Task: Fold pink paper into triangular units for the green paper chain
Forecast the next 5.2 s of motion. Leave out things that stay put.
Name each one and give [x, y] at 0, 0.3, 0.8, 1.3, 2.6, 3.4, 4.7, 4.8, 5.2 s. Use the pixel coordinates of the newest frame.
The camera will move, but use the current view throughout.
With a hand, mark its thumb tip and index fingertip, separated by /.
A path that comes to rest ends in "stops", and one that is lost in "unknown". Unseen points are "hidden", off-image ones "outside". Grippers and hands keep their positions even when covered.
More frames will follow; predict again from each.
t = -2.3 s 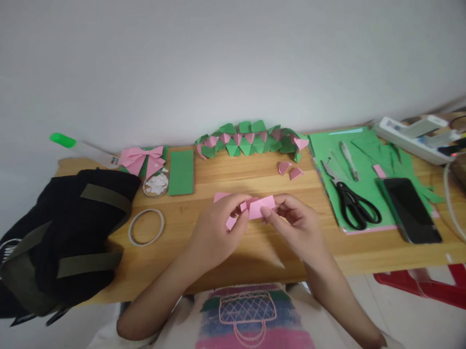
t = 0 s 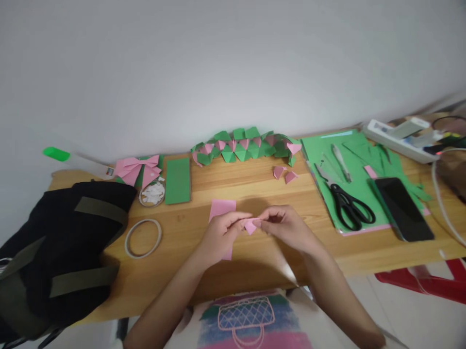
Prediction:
small folded pink paper unit: [251, 225] [266, 168] [267, 155] stops
rectangular pink paper sheet: [222, 214] [223, 230] [220, 232] [217, 234] [174, 127] hidden hidden hidden hidden
left hand: [247, 220]/[253, 217] [217, 224]/[221, 216] [211, 239]/[213, 220] [212, 237]/[210, 208] [200, 152]/[181, 123] [175, 144]/[162, 143] [182, 156]/[169, 136] stops
right hand: [253, 220]/[257, 225] [269, 178]/[267, 182] [232, 207]/[232, 203] [225, 211]/[232, 210] [220, 141]/[234, 176] [219, 147]/[227, 172] [208, 165]/[215, 167] [210, 164]/[215, 166] [206, 170]/[212, 166]

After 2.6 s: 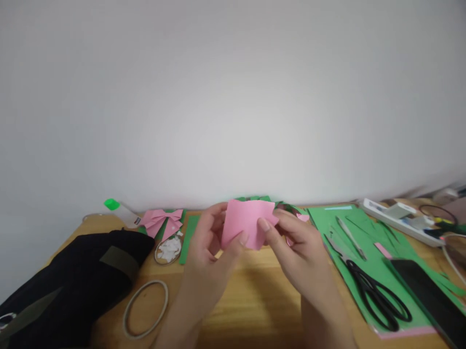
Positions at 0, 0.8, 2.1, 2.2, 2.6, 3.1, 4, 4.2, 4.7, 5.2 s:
rectangular pink paper sheet: [248, 223] [246, 242] [237, 242] [237, 242] [237, 244] [237, 244] [237, 241] [239, 243] [243, 246] [244, 241]
left hand: [246, 229]/[232, 206] [238, 227]/[226, 222] [234, 230]/[231, 218] [233, 230]/[231, 217] [233, 229]/[229, 217] [235, 229]/[230, 218] [236, 231]/[231, 218] [237, 228]/[231, 219] [238, 232]/[233, 227] [236, 227]/[232, 234]
right hand: [258, 222]/[264, 248] [264, 231]/[267, 248] [252, 240]/[258, 243] [254, 240]/[258, 243] [251, 244]/[256, 242] [249, 249]/[257, 244] [253, 240]/[255, 247] [258, 235]/[261, 247] [263, 231]/[267, 247] [271, 229]/[275, 245]

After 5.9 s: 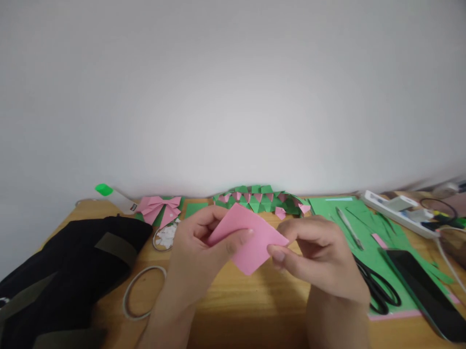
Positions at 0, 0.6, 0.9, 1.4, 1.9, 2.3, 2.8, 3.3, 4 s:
rectangular pink paper sheet: [249, 238] [246, 234] [249, 238] [247, 231] [244, 228] [251, 233] [257, 226] [261, 198] [253, 201]
left hand: [252, 233]/[243, 225] [231, 214]/[232, 206] [245, 217]/[250, 213] [244, 215]/[254, 219] [238, 212]/[247, 218] [246, 215]/[255, 220] [235, 211]/[240, 217] [235, 196]/[241, 208] [243, 212]/[242, 201]
right hand: [269, 245]/[282, 265] [258, 254]/[272, 265] [255, 217]/[250, 221] [256, 215]/[250, 221] [268, 208]/[263, 213] [259, 212]/[255, 220] [269, 207]/[267, 215] [279, 184]/[278, 193] [274, 187]/[273, 193]

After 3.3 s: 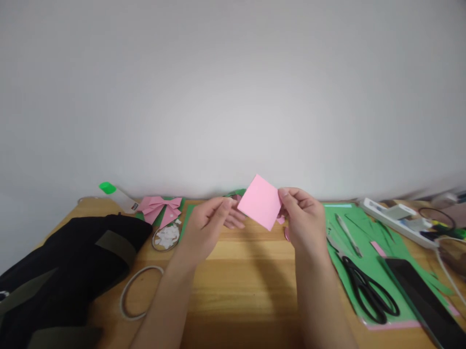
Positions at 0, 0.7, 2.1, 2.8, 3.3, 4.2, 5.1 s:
rectangular pink paper sheet: [260, 202] [253, 203] [257, 239] [247, 246] [258, 248] [267, 276] [268, 279]
left hand: [235, 199]/[241, 210] [243, 214]/[242, 203] [244, 212]/[249, 204] [249, 216]/[247, 212] [248, 213]/[253, 207] [234, 226]/[245, 243] [232, 229]/[239, 246]
right hand: [278, 188]/[277, 197] [273, 191]/[272, 196] [268, 212]/[257, 212] [268, 217]/[262, 206] [262, 218]/[262, 230] [275, 225]/[276, 235] [278, 227]/[275, 237]

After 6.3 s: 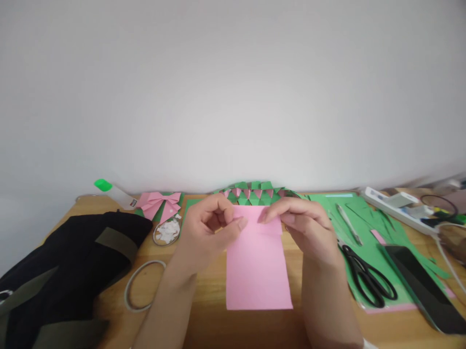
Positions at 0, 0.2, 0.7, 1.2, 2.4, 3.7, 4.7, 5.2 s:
rectangular pink paper sheet: [257, 256] [258, 255] [259, 250] [256, 235] [254, 240] [256, 250] [257, 245] [260, 241]
left hand: [244, 218]/[225, 229] [244, 216]/[225, 225] [254, 219]/[252, 207] [247, 208]/[246, 197] [247, 208]/[250, 212] [247, 212]/[249, 219] [247, 209]/[251, 217] [253, 213]/[252, 220]
right hand: [278, 215]/[265, 222] [266, 216]/[263, 223] [270, 204]/[257, 202] [257, 211]/[247, 214] [246, 220]/[255, 228] [250, 212]/[251, 216] [260, 211]/[262, 218] [268, 203]/[273, 208]

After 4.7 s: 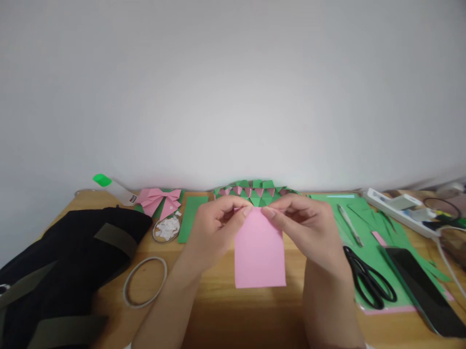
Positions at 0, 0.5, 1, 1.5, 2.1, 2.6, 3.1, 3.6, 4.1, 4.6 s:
rectangular pink paper sheet: [259, 245] [263, 242] [242, 196] [256, 219] [260, 227] [251, 235] [250, 232] [250, 232] stops
left hand: [249, 208]/[253, 217] [256, 213]/[254, 220] [243, 203]/[237, 204] [236, 205]/[257, 189] [266, 233]/[268, 204] [247, 213]/[252, 205] [251, 218]/[261, 199] [252, 217]/[261, 197] [251, 218]/[262, 192] [250, 218]/[258, 204]
right hand: [263, 211]/[265, 218] [273, 203]/[276, 209] [251, 219]/[254, 218] [259, 211]/[257, 209] [262, 221]/[256, 221] [254, 236]/[250, 227] [254, 235]/[247, 215] [253, 228]/[241, 214] [254, 227]/[245, 224] [258, 219]/[247, 223]

